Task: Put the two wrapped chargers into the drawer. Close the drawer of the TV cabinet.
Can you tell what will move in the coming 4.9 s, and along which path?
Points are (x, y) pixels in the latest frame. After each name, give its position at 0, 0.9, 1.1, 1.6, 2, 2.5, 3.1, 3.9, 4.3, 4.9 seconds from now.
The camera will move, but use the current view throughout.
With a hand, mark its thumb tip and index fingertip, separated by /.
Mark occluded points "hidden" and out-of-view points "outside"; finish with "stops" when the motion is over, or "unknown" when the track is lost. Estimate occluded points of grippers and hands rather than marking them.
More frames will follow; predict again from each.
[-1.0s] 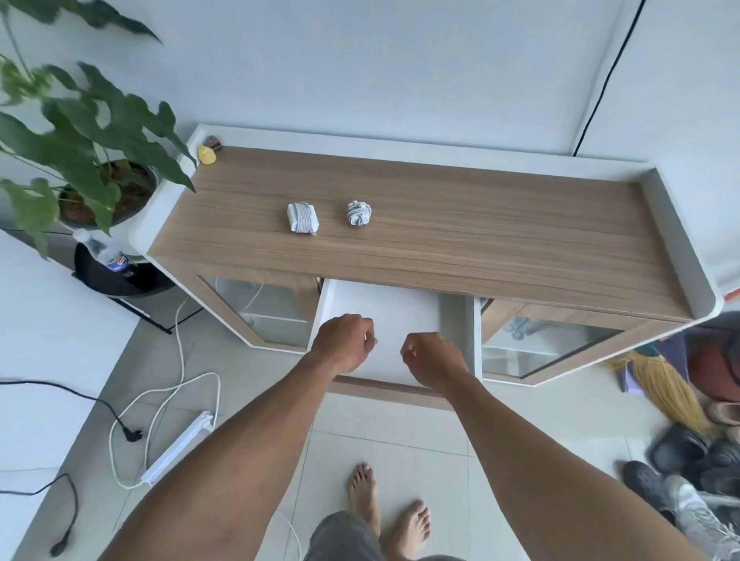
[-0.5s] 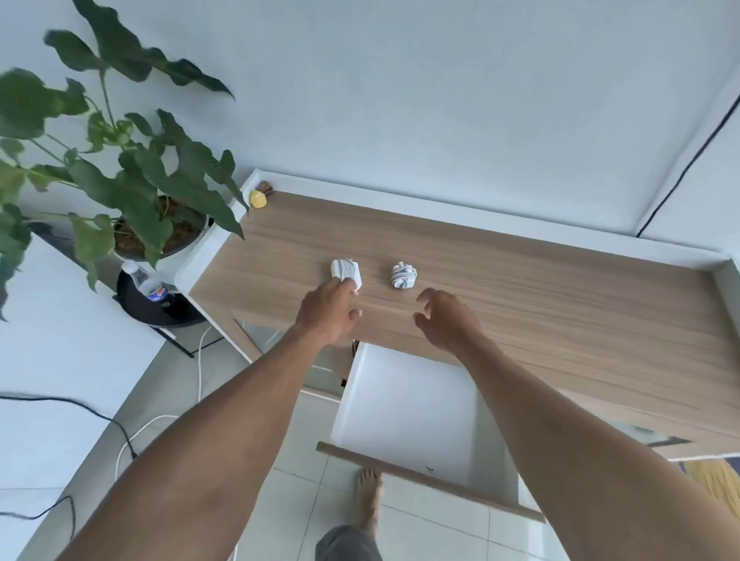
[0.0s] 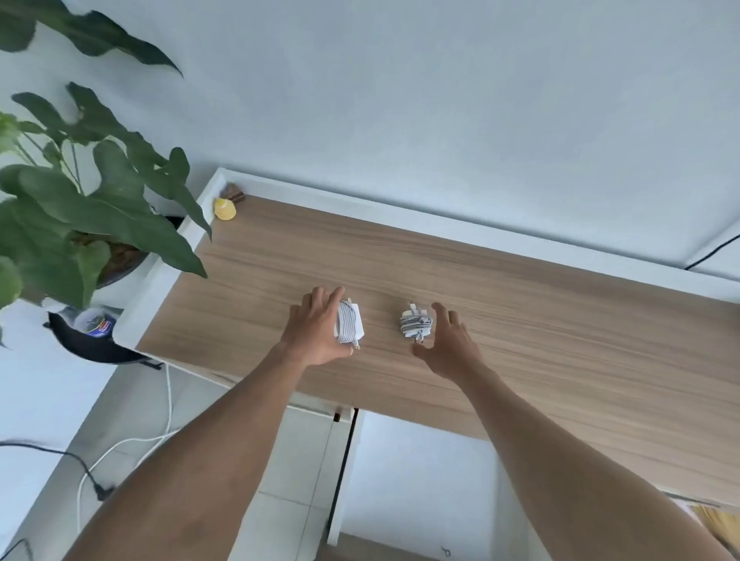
larger white charger wrapped in its cable: (349, 323) (367, 341) (392, 377) (441, 523) (436, 482) (419, 456) stops
smaller round charger wrapped in its cable: (415, 323) (430, 343) (453, 374) (514, 537) (497, 496) (460, 463) stops
white drawer with wooden front: (428, 492) (428, 492) (428, 492) (428, 492) (428, 492) (428, 492) (428, 492) (428, 492) (445, 502) (444, 478)
left hand: (351, 352)/(341, 290) (370, 370)/(360, 316) (395, 409)/(387, 349) outside/(436, 486) (436, 510)/(430, 453) (411, 477)/(420, 425) (417, 494)/(424, 429) outside outside (369, 546)/(381, 546)
right hand: (413, 347)/(433, 305) (421, 360)/(439, 330) (443, 391)/(462, 358) (504, 560)/(521, 518) (488, 516)/(503, 482) (456, 482)/(468, 455) (458, 498)/(480, 459) outside outside outside

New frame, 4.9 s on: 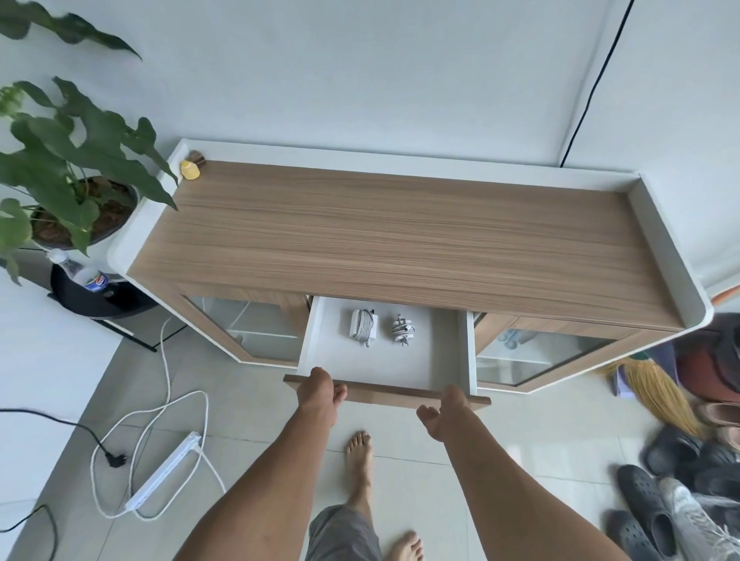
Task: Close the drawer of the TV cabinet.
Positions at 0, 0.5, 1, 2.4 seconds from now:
white drawer with wooden front: (388, 350) (391, 338) (392, 327) (388, 322)
left hand: (318, 374)/(329, 378) (317, 342)/(333, 354) (338, 310)/(340, 323) (337, 285)/(344, 298)
right hand: (441, 391)/(433, 391) (449, 350)/(437, 357) (437, 313)/(430, 329) (436, 294)/(431, 303)

